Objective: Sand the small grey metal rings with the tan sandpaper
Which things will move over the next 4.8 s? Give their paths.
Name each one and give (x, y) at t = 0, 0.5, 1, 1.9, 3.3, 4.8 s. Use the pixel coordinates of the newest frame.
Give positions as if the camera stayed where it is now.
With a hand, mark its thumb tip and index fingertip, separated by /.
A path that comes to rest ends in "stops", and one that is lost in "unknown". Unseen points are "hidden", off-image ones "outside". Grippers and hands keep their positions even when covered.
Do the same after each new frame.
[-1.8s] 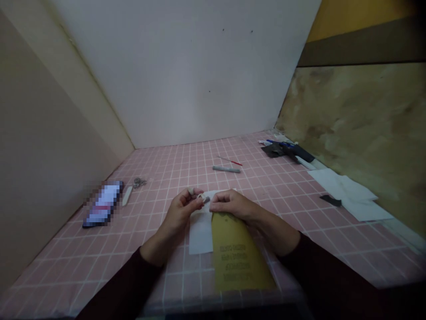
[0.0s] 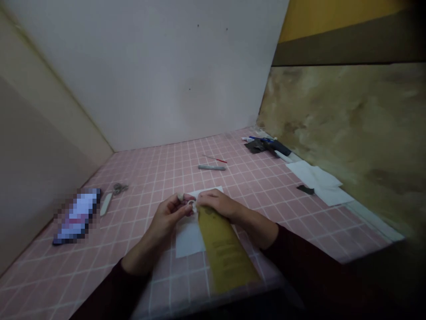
tan sandpaper sheet: (224, 251) (210, 249) (210, 248) (219, 249) (215, 255) (222, 251)
left hand: (192, 206)/(191, 200) (191, 205)/(189, 199) (192, 208)/(190, 201) (194, 212)/(195, 202) (195, 212)/(189, 219) (194, 213)/(193, 213)
right hand: (195, 203)/(202, 209) (193, 204)/(201, 207) (193, 207)/(199, 208) (190, 211)/(202, 211) (195, 213)/(200, 215) (190, 216)/(196, 218)

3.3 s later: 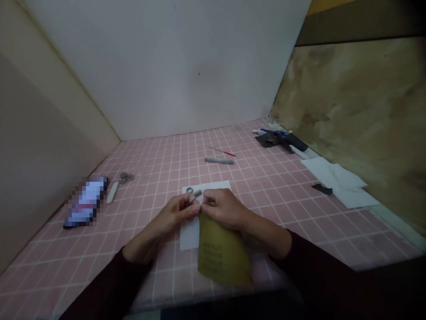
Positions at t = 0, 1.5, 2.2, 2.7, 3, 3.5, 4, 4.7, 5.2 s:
tan sandpaper sheet: (222, 251) (230, 249) (231, 243) (237, 237) (227, 250) (222, 252) (221, 248) (225, 225) (226, 240)
small grey metal ring: (197, 204) (198, 206) (198, 201) (199, 203) (198, 204) (198, 204) (198, 205) (199, 182) (204, 186)
left hand: (202, 206)/(195, 212) (201, 208)/(200, 206) (199, 206)/(202, 201) (200, 206)/(202, 204) (199, 206)/(200, 205) (198, 205)/(198, 209) (198, 206)/(197, 210) (204, 184)/(199, 192) (204, 186)/(200, 194)
right hand: (201, 207)/(207, 209) (197, 210)/(203, 212) (198, 203)/(204, 203) (200, 205)/(199, 212) (198, 208)/(205, 211) (198, 209)/(204, 211) (197, 210)/(203, 213) (204, 186)/(213, 188) (202, 191)/(212, 194)

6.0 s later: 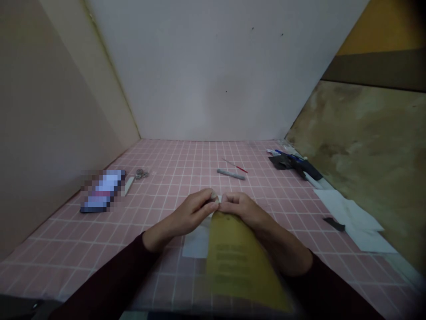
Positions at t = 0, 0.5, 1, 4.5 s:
tan sandpaper sheet: (240, 261) (250, 266) (236, 263) hidden
left hand: (218, 204)/(212, 211) (217, 204)/(213, 213) (219, 205)/(210, 214) (210, 191)/(207, 205)

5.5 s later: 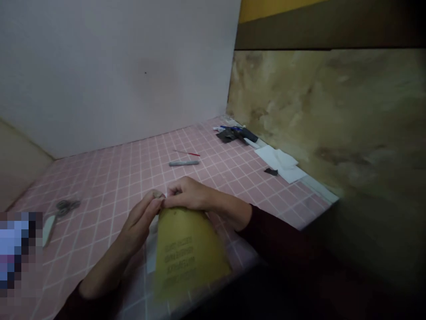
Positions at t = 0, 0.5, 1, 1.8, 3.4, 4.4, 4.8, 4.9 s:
tan sandpaper sheet: (188, 251) (178, 243) (188, 248) (190, 247) (190, 247) (197, 226) (198, 232) (187, 244)
left hand: (158, 200)/(162, 208) (161, 200)/(161, 206) (165, 203)/(163, 209) (165, 201)/(161, 217) (163, 200)/(159, 215) (162, 202)/(164, 205) stops

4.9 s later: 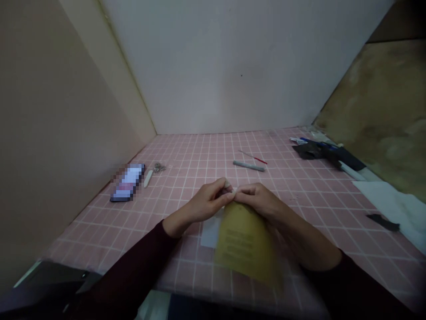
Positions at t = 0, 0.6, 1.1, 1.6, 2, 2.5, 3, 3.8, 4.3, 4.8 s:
tan sandpaper sheet: (246, 242) (247, 246) (254, 252) (256, 247) (259, 244) (244, 250) (248, 244) (246, 248) (242, 248) (243, 254)
left hand: (236, 195)/(231, 197) (235, 196)/(228, 202) (234, 193)/(229, 201) (233, 193)/(226, 202) (232, 191)/(227, 202) (231, 192)/(225, 203) stops

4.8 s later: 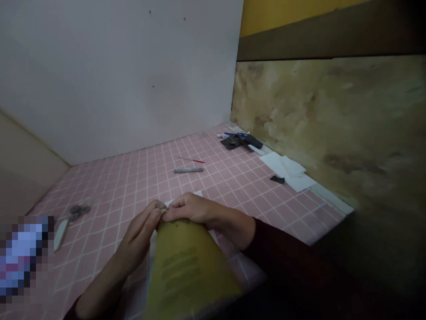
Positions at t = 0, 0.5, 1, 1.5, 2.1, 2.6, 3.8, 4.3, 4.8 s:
tan sandpaper sheet: (188, 269) (186, 271) (191, 263) (186, 273) (195, 252) (199, 250) (193, 261) (194, 258) (192, 262)
left hand: (163, 209)/(161, 224) (163, 210)/(160, 225) (167, 211)/(163, 226) (165, 207)/(163, 219) (164, 212)/(169, 213) (164, 213)/(168, 210) (165, 212)/(164, 220) stops

